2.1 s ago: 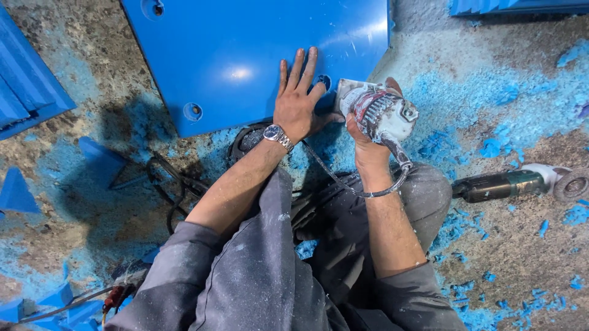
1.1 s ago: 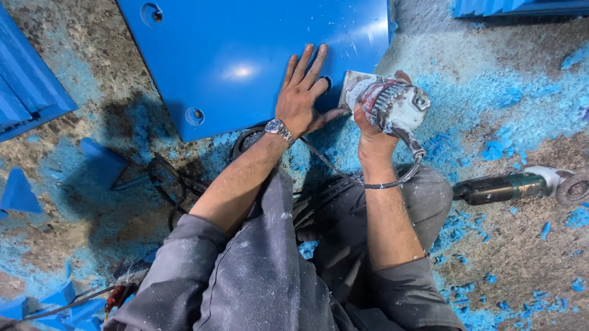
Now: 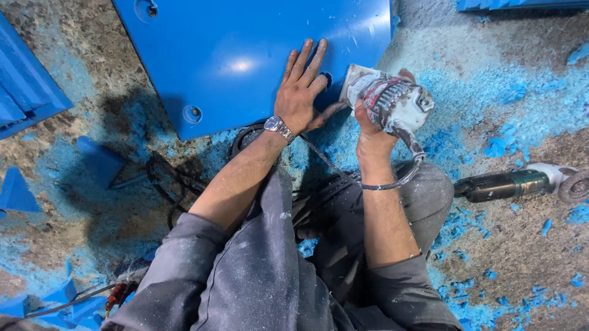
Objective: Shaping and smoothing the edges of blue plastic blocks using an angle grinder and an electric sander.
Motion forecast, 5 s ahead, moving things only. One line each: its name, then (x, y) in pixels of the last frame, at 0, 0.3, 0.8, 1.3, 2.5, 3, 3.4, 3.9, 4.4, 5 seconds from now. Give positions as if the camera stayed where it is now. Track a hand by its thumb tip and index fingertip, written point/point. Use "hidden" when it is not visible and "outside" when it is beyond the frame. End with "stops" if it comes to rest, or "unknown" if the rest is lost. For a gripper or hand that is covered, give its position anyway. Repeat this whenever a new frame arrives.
red and silver electric trim router: (387, 99) (387, 98) (389, 93) (394, 87) (405, 70) (411, 63) (416, 57) (420, 48) (424, 42) (428, 36)
left hand: (341, 103)/(320, 89) (341, 102)/(320, 90) (341, 98)/(320, 89) (341, 95)/(318, 88) stops
right hand: (353, 105)/(403, 75) (354, 102)/(406, 73) (357, 98)/(408, 72) (361, 91)/(406, 69) (374, 74)/(414, 57) (379, 66)/(418, 50) (385, 61)/(424, 45) (388, 52)/(430, 34) (392, 47)/(434, 28) (395, 45)/(434, 23)

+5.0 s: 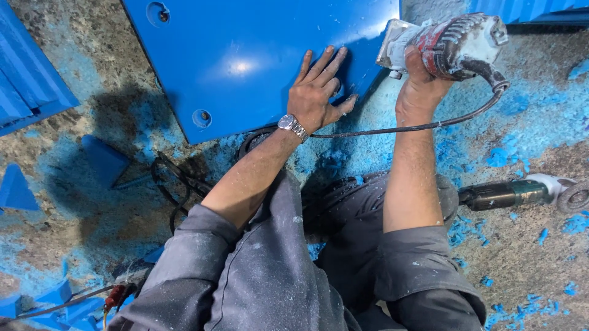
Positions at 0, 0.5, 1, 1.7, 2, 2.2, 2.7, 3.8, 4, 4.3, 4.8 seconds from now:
large blue plastic plate with holes: (262, 46) (262, 48) (263, 48) (268, 45) (272, 45) (272, 43) (267, 45) (278, 42) (280, 37) stops
red and silver electric trim router: (442, 49) (446, 41) (442, 22) (394, 117) (382, 125) (379, 124) (392, 114) (450, 28) (417, 84) (409, 132) (436, 141)
left hand: (354, 96)/(332, 94) (355, 96)/(332, 95) (353, 95)/(332, 94) (348, 121)/(337, 92) (342, 129)/(338, 90) (333, 129)/(337, 91) (350, 120)/(333, 89) (356, 92)/(338, 91) (364, 104)/(355, 96) (368, 139)/(362, 122) (361, 141)/(351, 133)
right hand: (409, 55)/(449, 36) (410, 54)/(453, 27) (412, 34)/(447, 7) (360, 123)/(404, 98) (346, 129)/(389, 106) (346, 126)/(385, 107) (359, 118)/(397, 98) (408, 39)/(451, 12) (400, 88)/(425, 55) (383, 145)/(398, 112) (412, 153)/(420, 126)

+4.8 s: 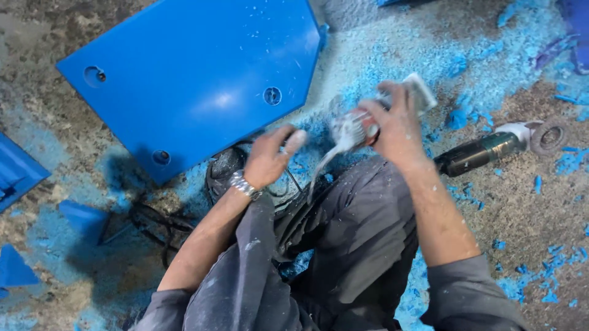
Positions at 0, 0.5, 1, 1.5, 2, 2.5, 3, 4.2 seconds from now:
large blue plastic plate with holes: (198, 74) (198, 74) (200, 82) (223, 77) (218, 76) (217, 84) (215, 85) (219, 91)
red and silver electric trim router: (377, 118) (426, 92) (430, 100) stops
small dark deburring hand tool: hidden hidden hidden (442, 229) (415, 200) (449, 210) (383, 104) (301, 91)
left hand: (303, 141)/(298, 135) (279, 131)/(268, 122) (288, 129)/(288, 109) (289, 128)/(288, 114) (281, 125)/(281, 113) (274, 135)/(254, 95) (277, 138)/(251, 92) (276, 139)/(248, 92)
right hand: (368, 135)/(362, 107) (417, 106)/(419, 83) (427, 157)/(438, 147) (435, 223)/(436, 222) (410, 202)/(416, 192) (441, 209)/(449, 202) (377, 113)/(381, 96) (300, 99)/(308, 92)

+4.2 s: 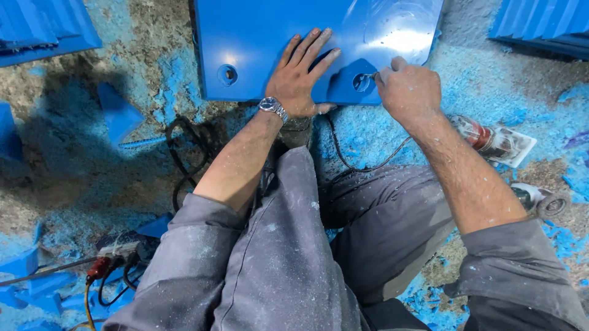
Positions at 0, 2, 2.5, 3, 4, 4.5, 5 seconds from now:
large blue plastic plate with holes: (313, 32) (299, 32) (300, 31) (301, 33) (296, 33) (308, 22) (298, 29)
small dark deburring hand tool: (382, 75) outside outside outside outside outside hidden
left hand: (329, 110)/(340, 49) (348, 86)/(343, 35) (349, 83)/(342, 32) (345, 82)/(339, 36) (262, 111)/(207, 56) (267, 109)/(213, 52) (267, 112)/(214, 55)
right hand: (378, 82)/(386, 79) outside unknown

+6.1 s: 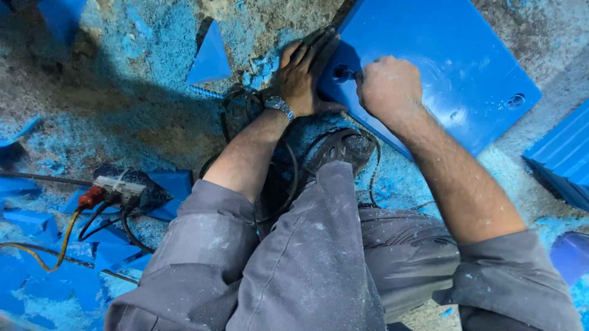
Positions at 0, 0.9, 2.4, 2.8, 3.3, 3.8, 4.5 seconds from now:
large blue plastic plate with holes: (428, 60) (438, 69) (428, 74) (495, 123) (559, 138) (503, 128) (522, 140)
small dark deburring hand tool: (360, 77) (365, 72) (424, 145) (517, 187) outside (407, 289) hidden
left hand: (341, 111)/(325, 45) (309, 74)/(313, 48) (341, 124)/(336, 99) (405, 152)/(402, 115) (544, 175)/outside (499, 136)/(538, 126) (511, 155)/(562, 139)
right hand: (358, 83)/(371, 82) (369, 71)/(390, 66) (416, 167)/(434, 150) (496, 211)/(510, 184) outside (407, 287)/(404, 288) (453, 247)/(454, 267)

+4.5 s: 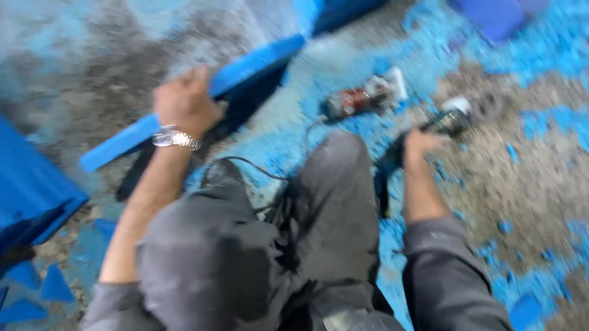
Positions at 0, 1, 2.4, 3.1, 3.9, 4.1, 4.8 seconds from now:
large blue plastic plate with holes: (202, 99) (182, 106) (201, 101) (205, 99) (199, 101) stops
dark green angle grinder: (446, 124) (269, 15) (315, 75) (304, 91) (281, 99) (283, 101) (267, 106)
left hand: (226, 102)/(209, 75) (227, 91)/(206, 63) (189, 125)/(168, 104) (192, 123)/(170, 105) (193, 120)/(170, 104) stops
right hand: (420, 122)/(447, 130) (308, 0)/outside (319, 110)/(322, 90) (306, 122)/(312, 99) (284, 133)/(294, 103) (285, 134)/(297, 104) (270, 146)/(280, 109)

